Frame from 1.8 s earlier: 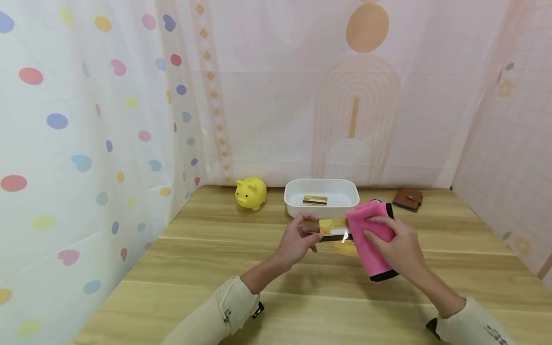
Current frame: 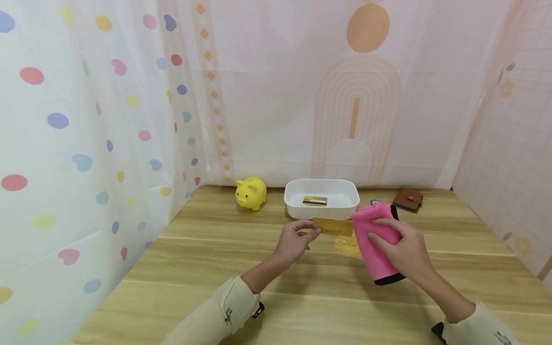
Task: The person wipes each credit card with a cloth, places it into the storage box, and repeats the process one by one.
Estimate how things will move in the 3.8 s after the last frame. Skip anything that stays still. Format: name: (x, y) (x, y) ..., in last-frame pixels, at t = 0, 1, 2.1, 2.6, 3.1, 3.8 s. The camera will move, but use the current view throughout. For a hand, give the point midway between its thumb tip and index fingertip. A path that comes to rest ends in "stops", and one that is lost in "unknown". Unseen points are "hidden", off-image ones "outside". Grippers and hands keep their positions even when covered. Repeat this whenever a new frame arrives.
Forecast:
pink cloth with black trim: (378, 242) (356, 241) (354, 238) (363, 233) (367, 235) (373, 236)
gold credit card: (333, 227) (327, 226) (326, 226) (330, 222) (319, 200) (307, 201)
left hand: (308, 227) (313, 231) (310, 230) (305, 224) (296, 205) (297, 205)
right hand: (358, 229) (337, 228) (335, 225) (344, 220) (347, 222) (354, 223)

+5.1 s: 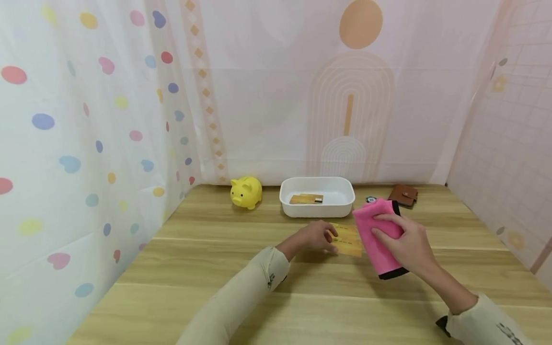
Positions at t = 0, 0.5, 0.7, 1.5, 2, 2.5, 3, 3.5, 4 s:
pink cloth with black trim: (380, 238) (381, 238) (381, 239) (378, 240) (376, 240) (373, 241) (367, 244) (360, 244) (358, 245)
gold credit card: (348, 248) (347, 249) (346, 251) (344, 254) (344, 252) (345, 244) (339, 235) hidden hidden
left hand: (323, 243) (322, 245) (321, 249) (319, 254) (320, 246) (326, 239) (324, 232) stops
right hand: (360, 225) (360, 225) (359, 225) (356, 228) (354, 227) (353, 227) (346, 230) (339, 232) (337, 231)

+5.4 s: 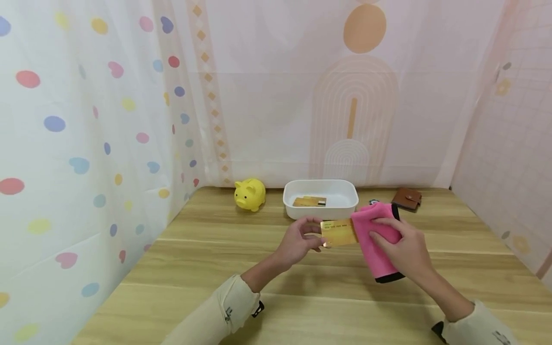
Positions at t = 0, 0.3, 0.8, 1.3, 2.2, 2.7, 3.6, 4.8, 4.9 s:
pink cloth with black trim: (378, 241) (382, 239) (383, 240) (381, 242) (376, 240) (359, 241) (350, 243) (372, 234) (372, 234)
gold credit card: (339, 233) (340, 230) (343, 229) (338, 223) (334, 225) (329, 228) hidden (330, 218) (328, 214)
left hand: (310, 230) (310, 228) (311, 229) (311, 230) (308, 226) (313, 231) (315, 235) (302, 222) (301, 220)
right hand: (358, 228) (362, 227) (363, 226) (360, 228) (357, 225) (339, 229) (330, 230) (351, 222) (352, 222)

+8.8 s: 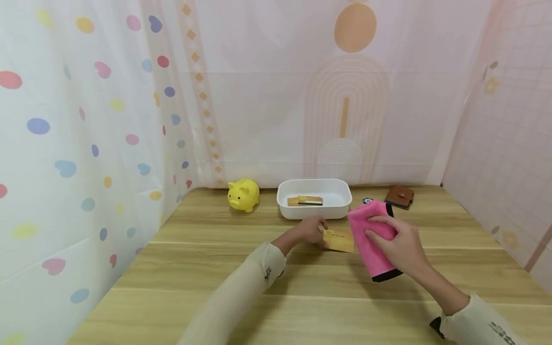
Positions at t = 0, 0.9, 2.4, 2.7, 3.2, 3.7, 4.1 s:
gold credit card: (339, 241) (337, 234) (335, 232) (335, 231) (340, 227) (339, 225) (337, 223)
left hand: (315, 237) (320, 232) (317, 230) (312, 227) stops
right hand: (354, 226) (346, 229) (348, 230) (351, 228) (364, 222) (361, 223) (359, 224)

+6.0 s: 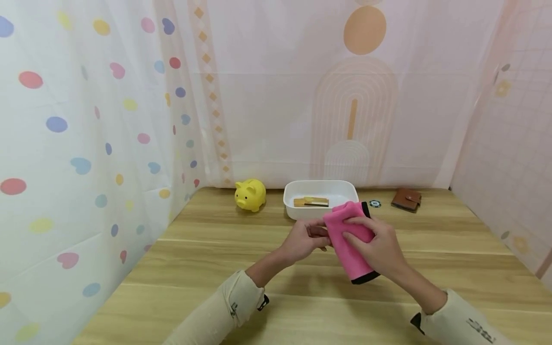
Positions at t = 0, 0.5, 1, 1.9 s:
pink cloth with black trim: (350, 241) (355, 241) (360, 238) (372, 238)
gold credit card: (332, 229) (330, 232) (332, 229) (325, 208)
left hand: (321, 232) (319, 233) (316, 231) (299, 214)
right hand: (331, 228) (336, 227) (341, 225) (353, 224)

